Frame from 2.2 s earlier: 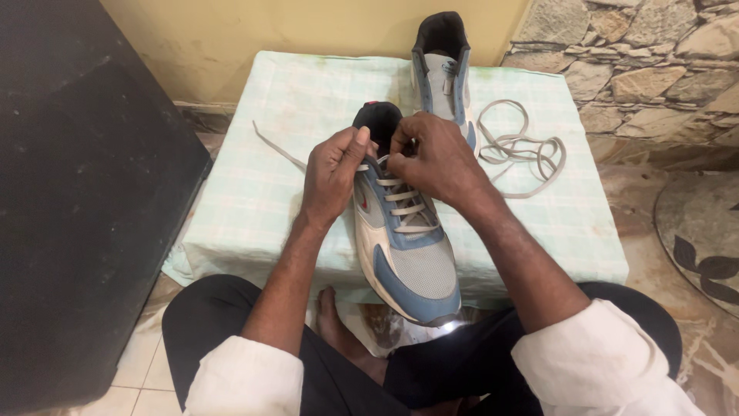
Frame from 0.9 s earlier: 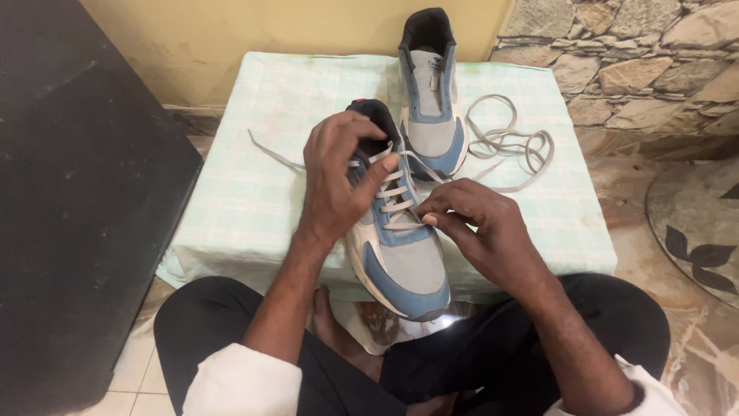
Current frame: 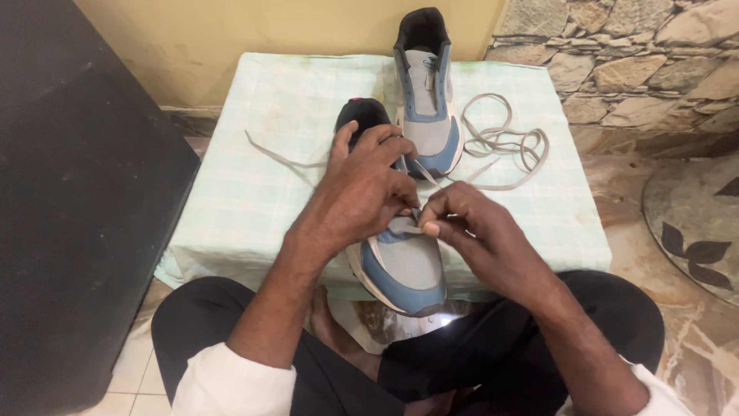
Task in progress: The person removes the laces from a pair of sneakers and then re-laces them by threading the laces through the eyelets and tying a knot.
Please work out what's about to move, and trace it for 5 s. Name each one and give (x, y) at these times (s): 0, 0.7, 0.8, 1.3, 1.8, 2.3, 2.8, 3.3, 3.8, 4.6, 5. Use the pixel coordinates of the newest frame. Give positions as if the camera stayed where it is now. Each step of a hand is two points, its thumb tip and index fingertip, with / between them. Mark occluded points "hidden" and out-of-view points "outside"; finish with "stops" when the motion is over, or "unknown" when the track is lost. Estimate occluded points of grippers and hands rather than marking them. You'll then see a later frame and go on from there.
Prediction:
grey threaded shoelace: (403, 203) (407, 213) (409, 212) (409, 211) (396, 199) (394, 205) (390, 200) (399, 193) (393, 194) (396, 189) (401, 190)
left hand: (406, 209)/(410, 207) (402, 211)/(408, 208) (405, 209)/(409, 207) (404, 210)/(409, 207) (383, 188)/(391, 168) (383, 222)/(387, 196) (397, 217)/(389, 201) (404, 201)/(398, 203) (389, 179)/(388, 198) (398, 208)/(403, 215) (419, 196)/(409, 196)
right hand: (429, 230)/(431, 224) (433, 239)/(424, 224) (435, 225)/(423, 212) (428, 228)/(424, 218) (433, 205)/(427, 195) (403, 207)/(402, 194) (396, 190)/(405, 183) (407, 214)/(415, 196) (405, 217)/(416, 200) (403, 217)/(418, 199) (411, 214)/(422, 199)

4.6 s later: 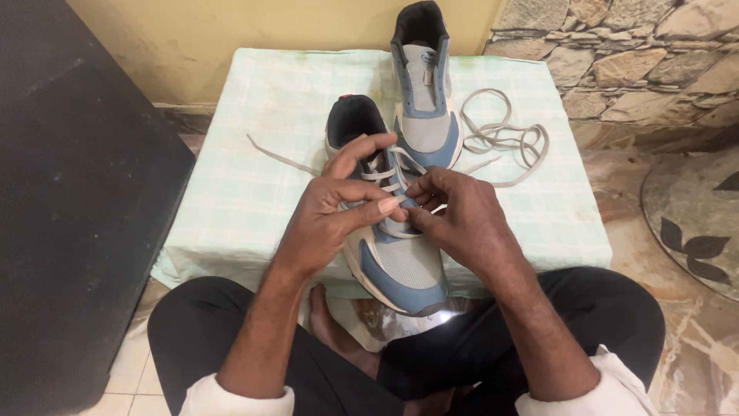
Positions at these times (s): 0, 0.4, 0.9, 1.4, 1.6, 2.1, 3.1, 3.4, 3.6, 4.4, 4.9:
grey threaded shoelace: (391, 187) (397, 188) (394, 182) (390, 190) (391, 193) (387, 194) (381, 192) (377, 194) (377, 192) (383, 192) (385, 195)
left hand: (393, 206)/(399, 213) (415, 193)/(405, 193) (399, 198)/(400, 217) (384, 185)/(390, 204) (382, 194)/(385, 207) (378, 208)/(373, 207) (366, 191)/(365, 183) (365, 190)/(369, 177) (367, 183)/(366, 166) (373, 194)/(372, 171) (377, 202)/(375, 179)
right hand: (400, 214)/(414, 196) (407, 211)/(418, 197) (404, 213)/(419, 200) (414, 195)/(405, 187) (419, 205)/(399, 186) (399, 204)/(401, 191) (402, 195)/(398, 183) (393, 199)/(388, 191) (395, 201)/(393, 192) (398, 186)/(398, 175) (393, 195)/(396, 186)

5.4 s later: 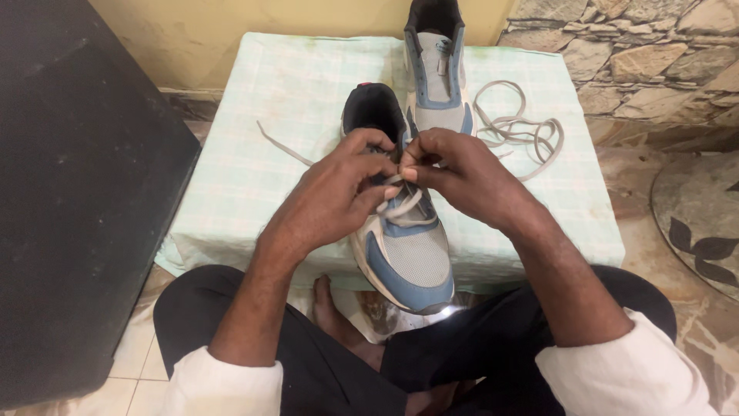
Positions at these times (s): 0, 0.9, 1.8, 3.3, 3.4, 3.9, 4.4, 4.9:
left hand: (394, 193)/(392, 175) (401, 184)/(404, 188) (414, 168)/(406, 185) (420, 154)/(410, 176) (415, 158)/(400, 190) (390, 166)/(383, 160) (401, 162)/(382, 166) (394, 164)/(393, 172)
right hand: (404, 173)/(407, 171) (407, 197)/(417, 184) (399, 194)/(413, 184) (403, 196)/(412, 180) (402, 198)/(412, 181) (409, 175)/(409, 164) (396, 179)/(403, 167) (396, 183)/(408, 174)

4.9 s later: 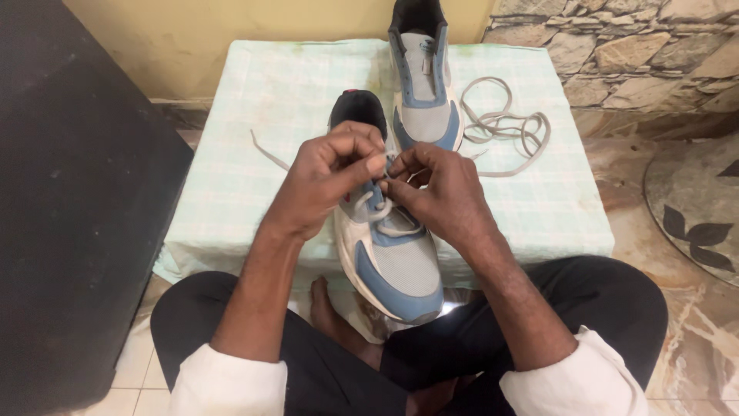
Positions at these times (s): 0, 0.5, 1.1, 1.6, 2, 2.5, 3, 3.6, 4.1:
left hand: (379, 164)/(379, 172) (401, 168)/(365, 177) (370, 147)/(371, 155) (401, 192)/(362, 201) (384, 155)/(373, 174) (391, 136)/(392, 148) (327, 112)/(333, 99) (336, 154)/(335, 135) (360, 159)/(357, 155)
right hand: (384, 183)/(396, 174) (385, 185)/(396, 172) (382, 187)/(396, 177) (390, 195)/(394, 170) (369, 219)/(391, 176) (371, 211)/(395, 177) (410, 183)/(410, 173) (397, 156)/(400, 139) (386, 145)/(394, 142)

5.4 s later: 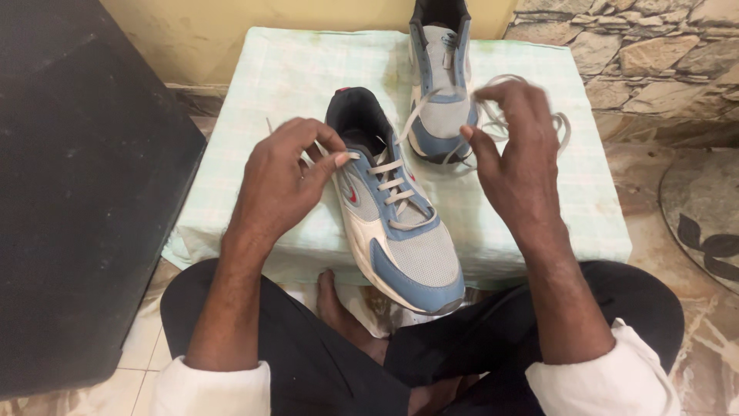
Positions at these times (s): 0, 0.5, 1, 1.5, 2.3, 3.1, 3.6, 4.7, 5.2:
laced blue and grey sneaker: (394, 205) (393, 205) (392, 207) (391, 204) (387, 201) (386, 201) (393, 203) (376, 203) (377, 206)
grey threaded shoelace: (388, 171) (388, 171) (387, 171) (385, 169) (384, 168) (385, 169) (388, 169) (372, 167) (372, 167)
left hand: (344, 158)/(336, 147) (340, 169)/(339, 164) (340, 172)/(337, 158) (330, 165)/(335, 153) (331, 125)/(335, 130) (308, 101)/(303, 103) (355, 157)/(342, 169) (331, 134)/(329, 143) (345, 70)/(348, 70)
right hand: (465, 130)/(484, 91) (532, 97)/(535, 97) (554, 60)/(548, 56) (485, 108)/(493, 90) (376, 263)/(434, 176) (375, 265)/(427, 190) (405, 162)/(407, 156) (416, 121)/(419, 134) (412, 87)/(415, 93)

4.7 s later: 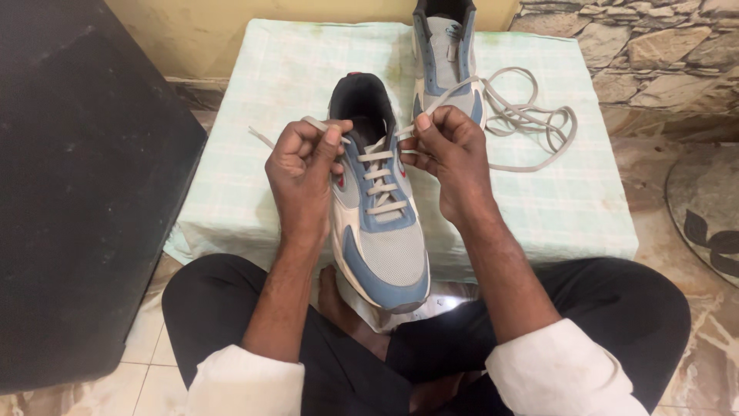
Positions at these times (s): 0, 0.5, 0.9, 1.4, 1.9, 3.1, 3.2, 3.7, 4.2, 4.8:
grey threaded shoelace: (376, 161) (377, 161) (375, 153) (375, 151) (378, 153) (378, 133) (378, 132) (373, 144) stops
left hand: (335, 127)/(333, 137) (351, 61)/(353, 61) outside (377, 90)/(374, 89) (377, 108)/(377, 104) (371, 110)/(366, 123) (373, 112)/(366, 122) (370, 113)/(366, 116) (359, 95)/(354, 107) (364, 135)/(361, 119)
right hand: (422, 115)/(424, 128) (418, 79)/(421, 86) (394, 21)/(397, 29) outside/(416, 5) (359, 10)/(370, 3) (431, 97)/(424, 86) (421, 115)/(415, 96) (372, 121)/(377, 102) (377, 121)/(367, 117) (380, 131)/(387, 128)

